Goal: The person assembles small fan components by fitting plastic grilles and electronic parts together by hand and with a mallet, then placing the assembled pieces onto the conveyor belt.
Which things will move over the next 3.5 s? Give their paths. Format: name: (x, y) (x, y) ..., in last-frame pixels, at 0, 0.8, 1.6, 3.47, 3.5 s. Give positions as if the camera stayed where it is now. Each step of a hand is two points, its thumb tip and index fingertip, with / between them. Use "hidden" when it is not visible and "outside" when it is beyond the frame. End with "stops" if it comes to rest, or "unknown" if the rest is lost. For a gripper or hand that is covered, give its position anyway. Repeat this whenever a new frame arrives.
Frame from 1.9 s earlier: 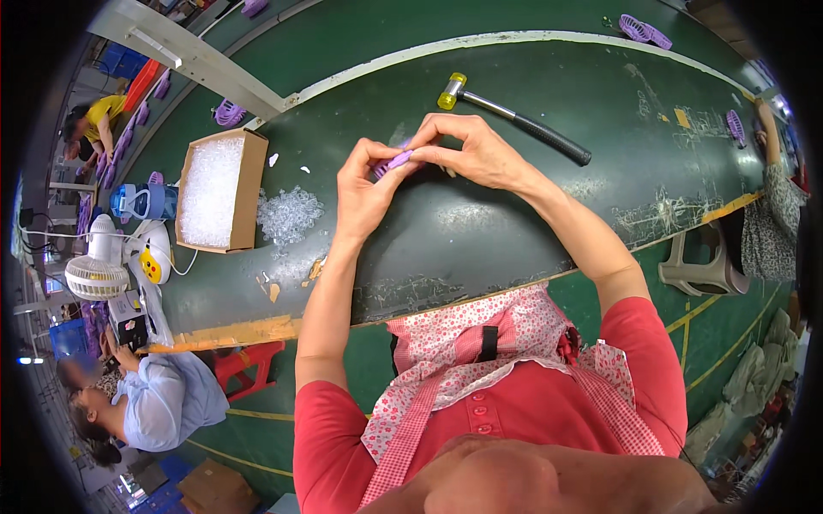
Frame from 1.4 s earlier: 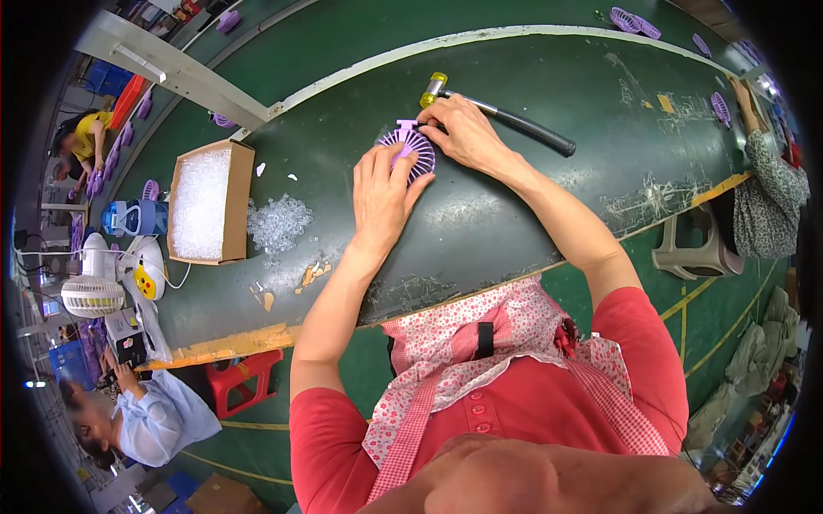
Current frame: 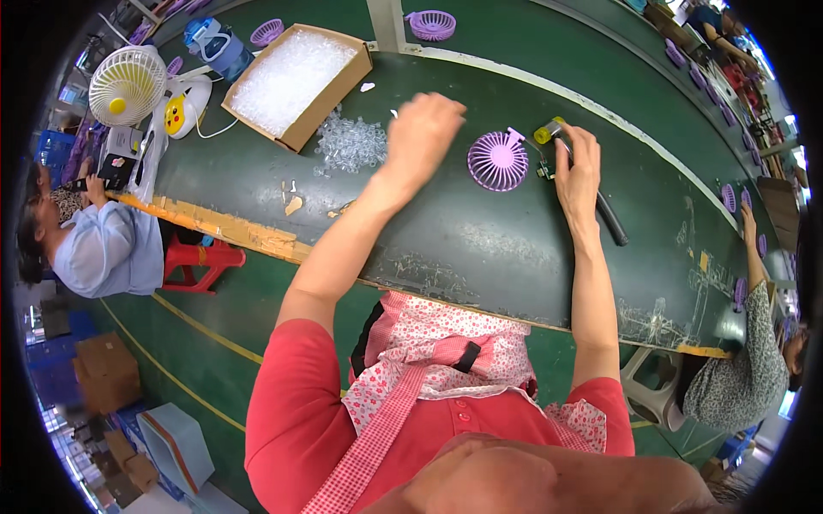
purple fan grille with wired circuit board: (498, 161) (483, 166) (483, 182) (484, 189) (484, 189)
left hand: (453, 123)/(454, 113) (431, 113)/(426, 107) (476, 131)/(482, 125) (488, 149)/(488, 147) (488, 148)/(488, 147)
right hand: (558, 144)/(562, 127) (515, 149)/(517, 145) (506, 156)/(509, 145) (509, 160)/(515, 155) (510, 160)/(515, 153)

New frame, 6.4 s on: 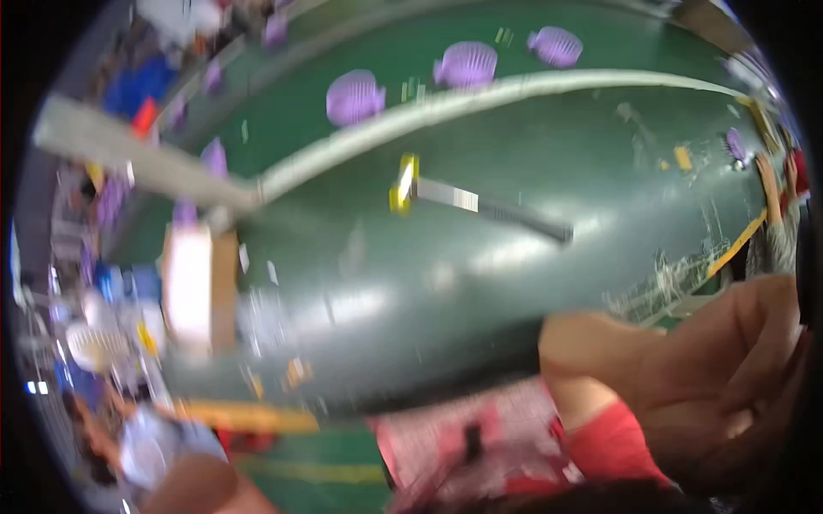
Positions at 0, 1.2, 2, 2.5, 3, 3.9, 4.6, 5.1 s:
purple fan grille with wired circuit board: (186, 212) (186, 212) (186, 212) (186, 212) (186, 212) (186, 212) (313, 133) (272, 194)

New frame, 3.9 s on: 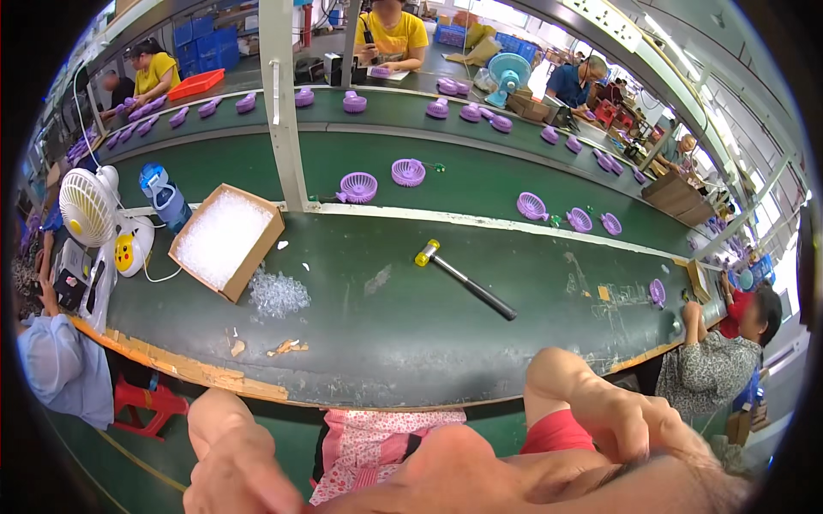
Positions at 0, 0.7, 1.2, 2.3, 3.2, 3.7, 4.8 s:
purple fan grille with wired circuit board: (358, 188) (397, 186) (376, 204) (368, 259) (391, 270) (401, 298) (409, 292)
left hand: (264, 464)/(262, 474) (409, 319)/(417, 305) (380, 295)/(390, 280) (392, 285)/(395, 277) (405, 283)/(400, 278) (406, 278)/(407, 272) (421, 316)/(410, 282)

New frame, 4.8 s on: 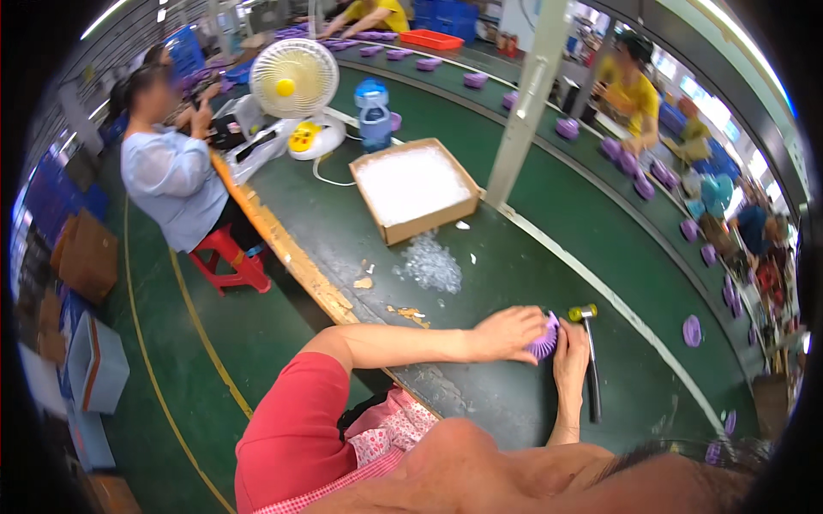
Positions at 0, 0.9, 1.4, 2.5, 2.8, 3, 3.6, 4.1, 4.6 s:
purple fan grille with wired circuit board: (540, 335) (557, 320) (552, 322) (565, 336) (565, 336) (571, 339) (566, 341) (560, 343) (619, 257)
left hand: (533, 362)/(545, 327) (527, 345)/(536, 321) (439, 242)/(436, 241) (520, 297)/(525, 297) (520, 303)/(527, 301) (522, 310)/(528, 305) (520, 307)/(523, 304) (523, 310)/(525, 308) (530, 306)/(533, 293)
right hand: (565, 329)/(564, 321) (580, 328)/(585, 318) (553, 323)/(555, 310) (533, 323)/(536, 314) (535, 324)/(539, 316) (539, 323)/(541, 316) (538, 323)/(541, 320) (535, 322)/(535, 318) (610, 264)/(619, 257)

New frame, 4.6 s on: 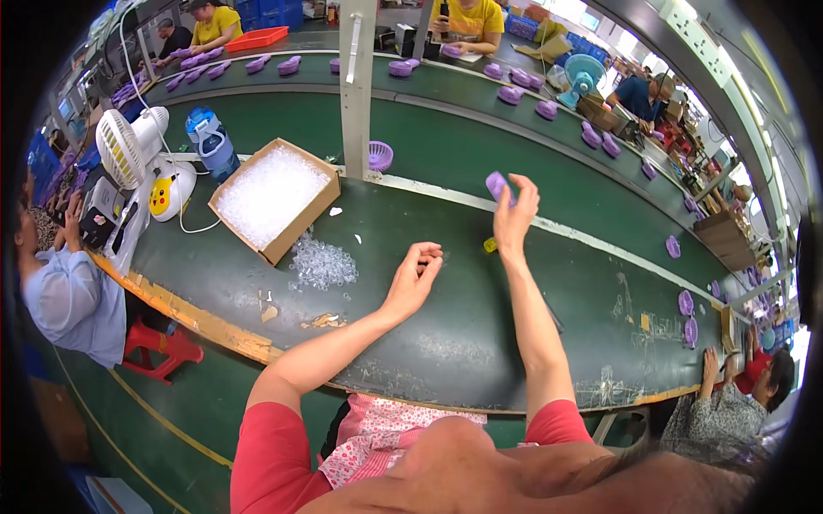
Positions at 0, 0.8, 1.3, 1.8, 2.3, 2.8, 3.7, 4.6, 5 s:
purple fan grille with wired circuit board: (499, 188) (636, 246) stops
purple fan grille with wired circuit board: (378, 155) (439, 167) (481, 265) (452, 246) (431, 240) (466, 252) (478, 272) (467, 274) (451, 283)
left hand: (436, 261)/(434, 248) (419, 247)/(422, 241) (431, 280)/(445, 274) (429, 271)/(438, 260) (423, 264)/(429, 254) (435, 272)/(436, 265) (445, 296)/(449, 270) (445, 300)/(447, 272) (414, 258)/(413, 245)
right hand: (500, 189)/(507, 179) (434, 194)/(435, 185) (469, 267)/(461, 262) (449, 264)/(451, 251) (434, 275)/(433, 270) (454, 267)/(444, 260) (480, 263)/(480, 256) (496, 255)/(502, 239) (467, 265)/(467, 260)

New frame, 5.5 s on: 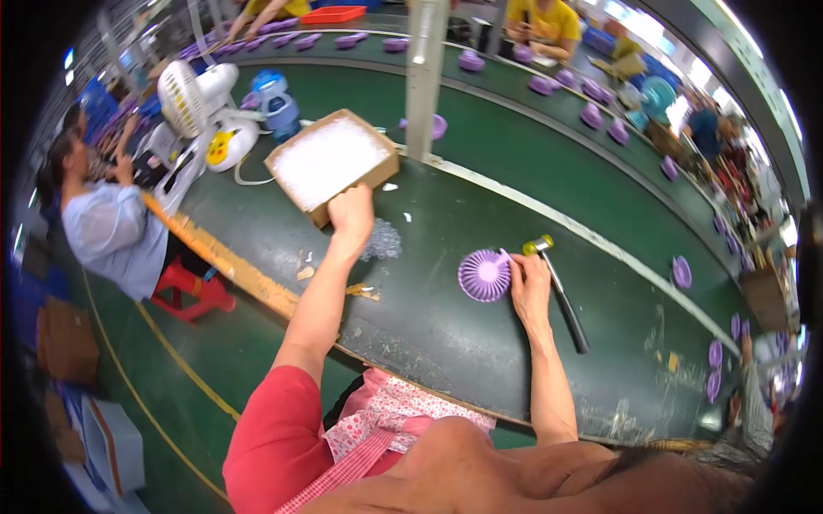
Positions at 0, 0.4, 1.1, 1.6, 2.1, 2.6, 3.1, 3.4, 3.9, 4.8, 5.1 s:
purple fan grille with wired circuit board: (485, 275) (490, 277) (495, 277) (496, 278) (497, 283) (511, 289) (502, 288) (503, 295) (501, 296) (498, 287) (502, 294)
left hand: (361, 197)/(361, 202) (389, 199)/(390, 196) (416, 214)/(416, 211) (415, 212)/(418, 206) (476, 255)/(473, 251) (484, 305)/(481, 302) (479, 321)/(476, 315) (478, 325)/(475, 320) (476, 325)/(473, 320) (479, 321)/(475, 316) (477, 332)/(472, 321)
right hand: (512, 264)/(513, 260) (519, 266)/(517, 262) (521, 267)/(520, 262) (523, 268)/(522, 264) (521, 272)/(521, 268) (525, 280)/(526, 280) (523, 277)/(525, 278) (527, 282)/(528, 282) (526, 281)/(527, 280) (523, 277)/(524, 277) (527, 283)/(528, 282)

